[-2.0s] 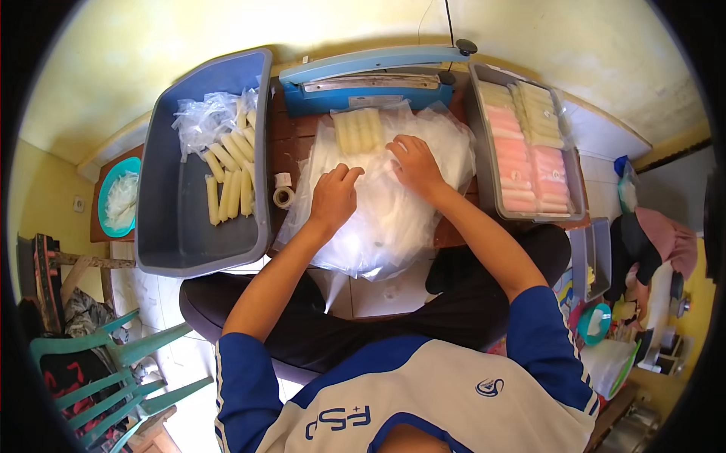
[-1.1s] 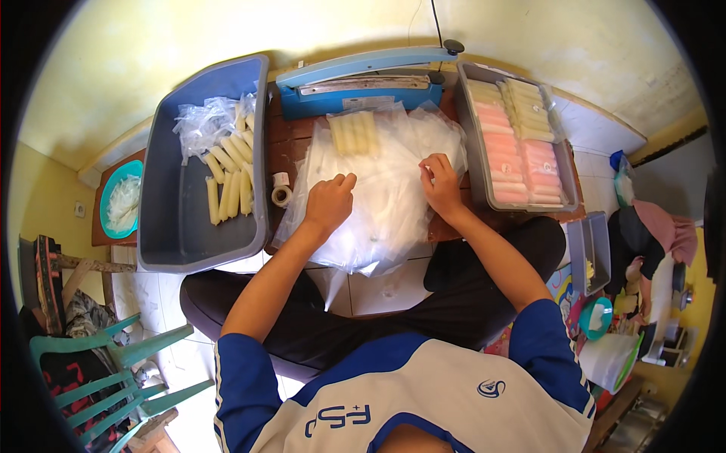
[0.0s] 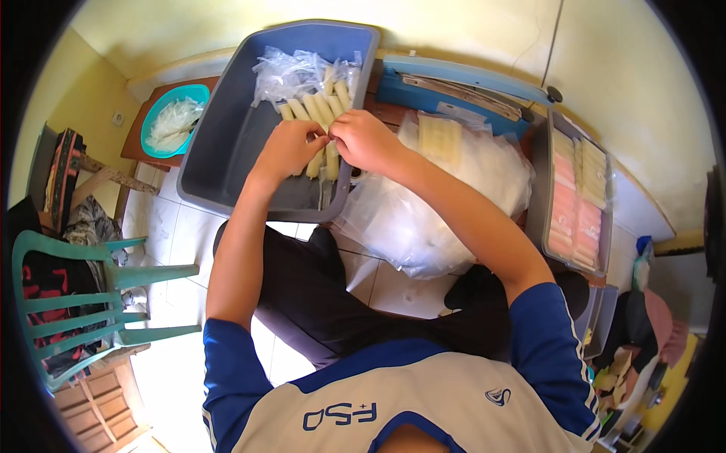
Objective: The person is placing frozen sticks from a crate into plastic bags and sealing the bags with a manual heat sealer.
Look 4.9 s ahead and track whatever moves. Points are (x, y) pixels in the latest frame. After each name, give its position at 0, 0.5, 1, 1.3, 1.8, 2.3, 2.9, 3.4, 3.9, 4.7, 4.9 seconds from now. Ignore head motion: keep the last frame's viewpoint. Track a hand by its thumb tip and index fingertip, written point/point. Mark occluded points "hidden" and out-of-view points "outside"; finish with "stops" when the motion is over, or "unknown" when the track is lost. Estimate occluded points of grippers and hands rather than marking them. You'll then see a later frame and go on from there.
pale yellow frozen stick: (332, 161) (332, 161) (318, 162) (315, 163) (317, 141) (389, 117) (485, 186) (486, 196) (477, 221) (470, 180) (468, 168)
left hand: (325, 136)/(319, 133) (308, 151)/(303, 153) (310, 165)/(312, 168) (319, 172)/(326, 171) (319, 153)/(322, 147) (380, 132)/(372, 116) (466, 199)/(459, 188) (446, 200)/(450, 189) (433, 197)/(436, 190) (448, 183)/(446, 180) (448, 188)/(446, 185)
right hand: (340, 139)/(335, 139) (321, 144)/(321, 144) (325, 154)/(325, 154) (326, 166)/(325, 161) (325, 142)/(325, 139) (403, 121)/(400, 97) (487, 190)/(486, 175) (485, 193)/(475, 184) (475, 223)/(462, 212) (460, 193)/(459, 176) (461, 180)/(463, 165)

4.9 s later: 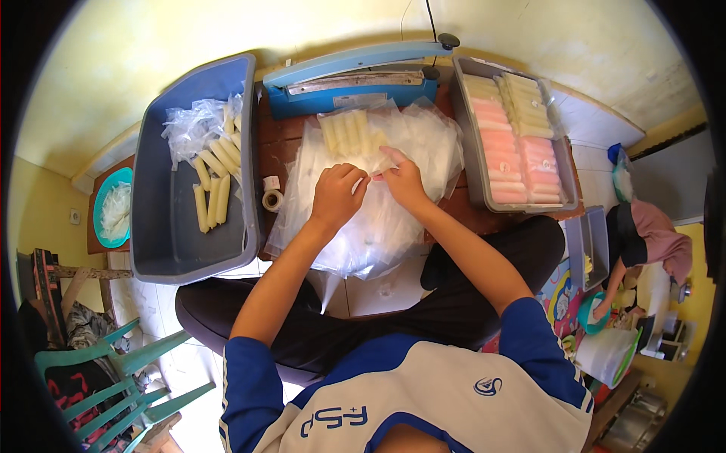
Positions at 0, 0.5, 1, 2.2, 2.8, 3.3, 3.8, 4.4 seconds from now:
pale yellow frozen stick: (381, 153) (377, 144) (378, 142) (376, 146) (377, 139) stops
left hand: (366, 180)/(363, 178) (356, 185)/(362, 171) (332, 187)/(345, 170) (350, 190)/(358, 184) stops
right hand: (383, 166)/(380, 149) (403, 193)/(403, 172) (398, 167)/(390, 155) (385, 170)/(385, 156) (384, 160)/(381, 151) (383, 166)/(381, 145) (375, 172)/(374, 143) (378, 166)/(372, 141)

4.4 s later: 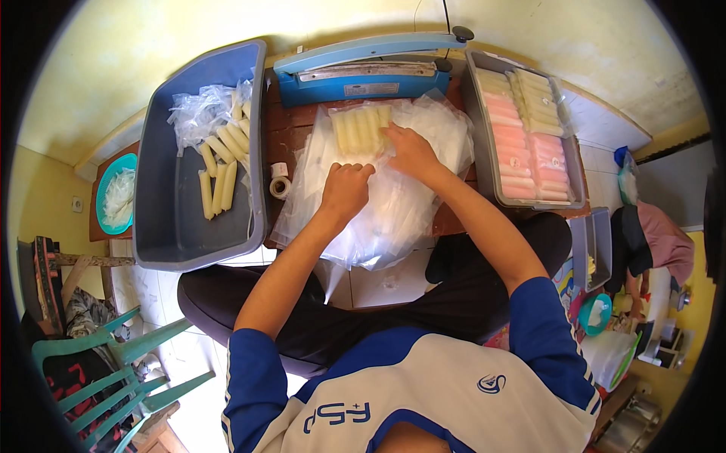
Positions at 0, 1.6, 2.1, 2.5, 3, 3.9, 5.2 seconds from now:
pale yellow frozen stick: (228, 186) (228, 186) (228, 186) (228, 186) (228, 186) (237, 193) (310, 124)
left hand: (361, 182)/(370, 174) (361, 183)/(369, 174) (359, 182)/(373, 165) (359, 181)/(374, 167) (329, 199)/(328, 189) (229, 193)/(232, 189) (299, 145)/(286, 134)
right hand: (389, 156)/(383, 131) (393, 145)/(389, 126) (397, 147)/(388, 125) (415, 157)/(411, 145) (360, 177)/(353, 163) (246, 181)/(242, 183) (323, 135)/(317, 90)

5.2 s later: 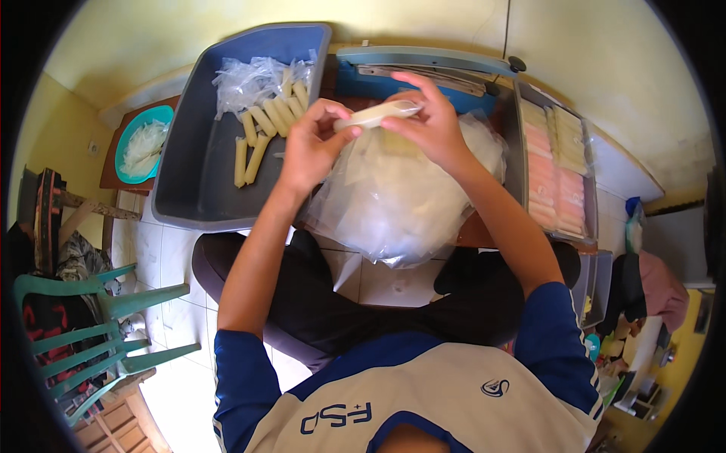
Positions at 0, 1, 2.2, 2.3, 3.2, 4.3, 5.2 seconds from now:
clear plastic bag of yellow frozen sticks: (405, 152) (414, 143) stops
pale yellow frozen stick: (378, 113) (452, 196) (445, 166) (443, 164) (439, 134) stops
left hand: (359, 131)/(349, 118) (419, 181)/(421, 176) (426, 170)/(422, 168) (426, 171)/(423, 168) (425, 174)/(422, 171) (425, 190)/(432, 166) (373, 177)/(371, 168)
right hand: (385, 126)/(388, 84) (455, 211)/(453, 195) (442, 187)/(444, 172) (441, 184)/(449, 170) (439, 159)/(442, 124) (444, 161)/(445, 132) (391, 159)/(391, 155)

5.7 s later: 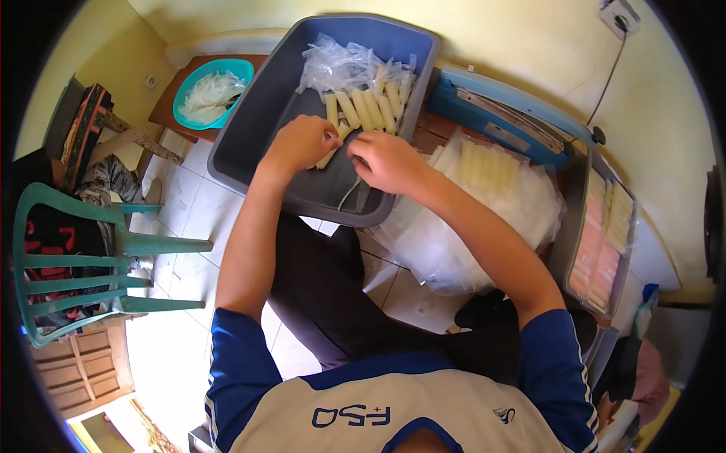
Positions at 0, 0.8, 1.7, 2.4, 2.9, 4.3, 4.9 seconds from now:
pale yellow frozen stick: (332, 147) (338, 141) (342, 135) (497, 173) (508, 225) (516, 204) (523, 192)
left hand: (337, 140)/(332, 136) (330, 171)/(332, 168) (341, 151)/(344, 147) (480, 193)/(501, 163) (491, 225)/(499, 195) (491, 214)/(490, 210) (491, 217)/(490, 213)
right hand: (360, 160)/(358, 157) (344, 169)/(337, 164) (346, 143)/(348, 136) (498, 202)/(503, 186) (515, 246)/(510, 239) (500, 232)/(508, 213) (507, 228)/(520, 204)

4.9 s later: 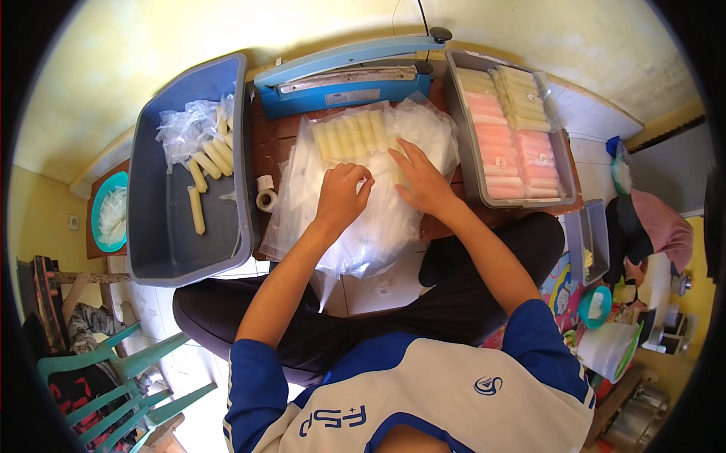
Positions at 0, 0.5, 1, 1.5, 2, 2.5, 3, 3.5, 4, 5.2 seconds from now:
clear plastic bag of yellow frozen sticks: (357, 144) (357, 143) (357, 143) (358, 141) (356, 142) (357, 141) (357, 143) (358, 144) (356, 143) (368, 174)
pale yellow frozen stick: (366, 131) (366, 131) (366, 131) (366, 131) (366, 131) (366, 131) (366, 131) (366, 131) (366, 131) (384, 184)
pale yellow frozen stick: (379, 129) (379, 129) (379, 129) (379, 129) (379, 129) (379, 129) (379, 129) (379, 129) (379, 129) (397, 183)
pale yellow frozen stick: (392, 138) (389, 130) (388, 127) (389, 124) (388, 124) (388, 126) (388, 126) (388, 126) (388, 126) (409, 181)
left hand: (372, 182)/(368, 179) (371, 184)/(367, 183) (372, 185)/(370, 183) (373, 185)/(371, 184) (372, 186)/(371, 185) (349, 185)/(361, 174) (328, 184)/(333, 171) (332, 205)/(334, 195) (329, 197)/(332, 192) (315, 127)/(320, 130)
right hand: (399, 180)/(395, 152) (399, 163)/(394, 154) (398, 157)/(394, 150) (395, 152)/(392, 147) (388, 149)/(387, 147) (406, 156)/(399, 149) (411, 163)/(409, 151) (412, 169)/(407, 160) (410, 169)/(406, 160) (413, 121)/(411, 126)

